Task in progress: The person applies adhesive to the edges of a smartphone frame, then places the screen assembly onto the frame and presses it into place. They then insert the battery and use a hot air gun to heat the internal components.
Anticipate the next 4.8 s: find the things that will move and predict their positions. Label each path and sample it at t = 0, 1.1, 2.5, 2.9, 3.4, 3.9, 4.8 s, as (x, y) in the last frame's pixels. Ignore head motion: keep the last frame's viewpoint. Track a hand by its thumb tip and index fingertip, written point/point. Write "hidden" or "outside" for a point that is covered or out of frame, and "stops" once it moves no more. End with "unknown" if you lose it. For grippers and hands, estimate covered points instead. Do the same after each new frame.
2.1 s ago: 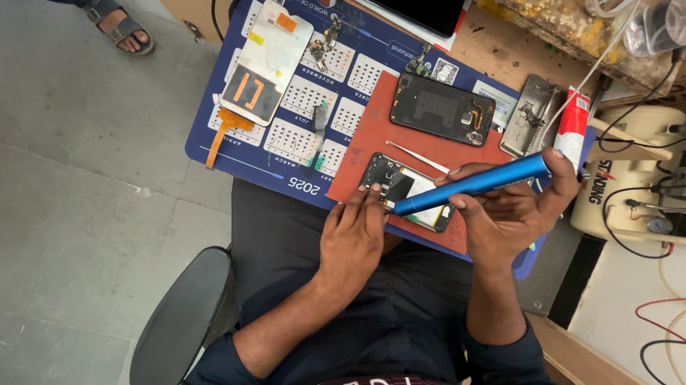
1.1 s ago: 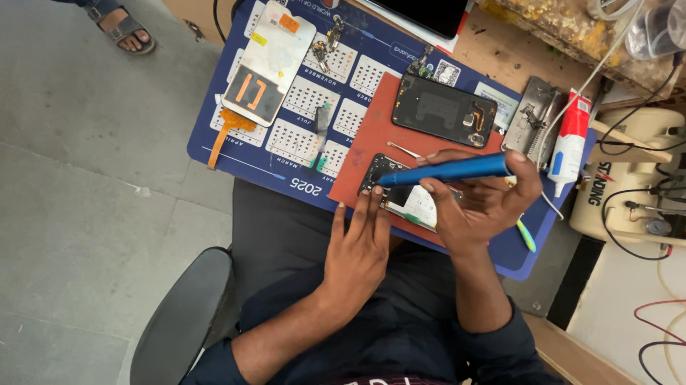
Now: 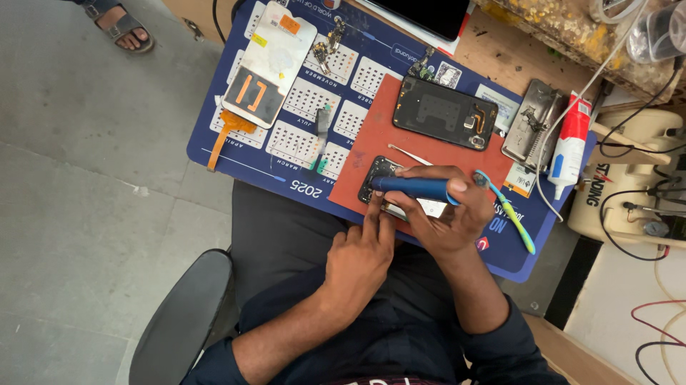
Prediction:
blue pen-shaped screwdriver: (416, 188) (468, 121) (491, 155) (459, 156) (430, 162) (419, 166) (428, 170)
left hand: (380, 234)/(376, 215) (377, 201)/(368, 186) (384, 170)/(380, 163) (366, 176)/(363, 159) (378, 202)/(377, 179) (376, 199)/(377, 179) (376, 196)/(375, 177)
right hand: (387, 194)/(450, 180) (462, 116)/(549, 105) (474, 151)/(589, 140) (440, 156)/(534, 137) (404, 171)/(477, 147) (389, 176)/(455, 156) (419, 178)/(474, 155)

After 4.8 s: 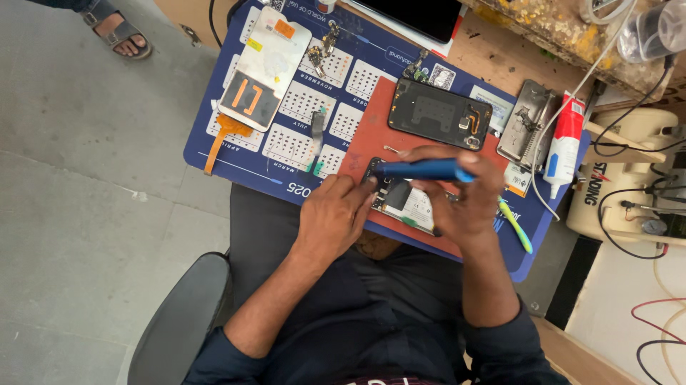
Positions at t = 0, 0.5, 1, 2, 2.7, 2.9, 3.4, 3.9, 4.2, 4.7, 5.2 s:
blue pen-shaped screwdriver: (423, 170) (492, 132) (498, 131) (494, 163) (469, 180) (466, 178) (443, 191) (426, 220) (429, 217) (440, 226) (409, 235)
left hand: (373, 196)/(371, 177) (370, 189)/(358, 192) (370, 187)/(358, 193) (388, 184)/(385, 177) (387, 200)/(380, 185) (383, 211)/(381, 183) (372, 230)/(377, 198) (371, 229)/(378, 198) (373, 230)/(379, 200) (363, 185)/(371, 168) (366, 187)/(355, 180)
right hand: (414, 177)/(468, 154) (486, 134)/(574, 129) (496, 131)/(587, 121) (486, 164)/(588, 152) (456, 184)/(543, 165) (454, 184)/(533, 162) (429, 199)/(495, 166) (407, 224)/(464, 212) (409, 223)/(469, 214) (419, 229)/(482, 227) (392, 231)/(426, 246)

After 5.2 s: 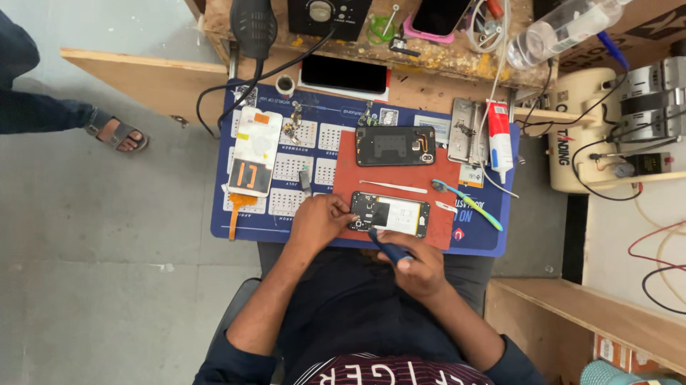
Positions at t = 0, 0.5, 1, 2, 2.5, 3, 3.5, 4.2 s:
blue pen-shaped screwdriver: (391, 250) (402, 243) (435, 137) (498, 166) (500, 187) (526, 183) (594, 142) outside
left hand: (355, 218)/(345, 214) (357, 213)/(347, 218) (358, 213)/(348, 216) (365, 206)/(355, 210) outside outside outside (265, 165)/(261, 142)
right hand: (380, 249)/(401, 256) (393, 244)/(418, 240) (430, 141)/(487, 124) (500, 161)/(554, 148) (504, 185)/(552, 165) (532, 178)/(580, 157) (587, 143)/(648, 113) outside

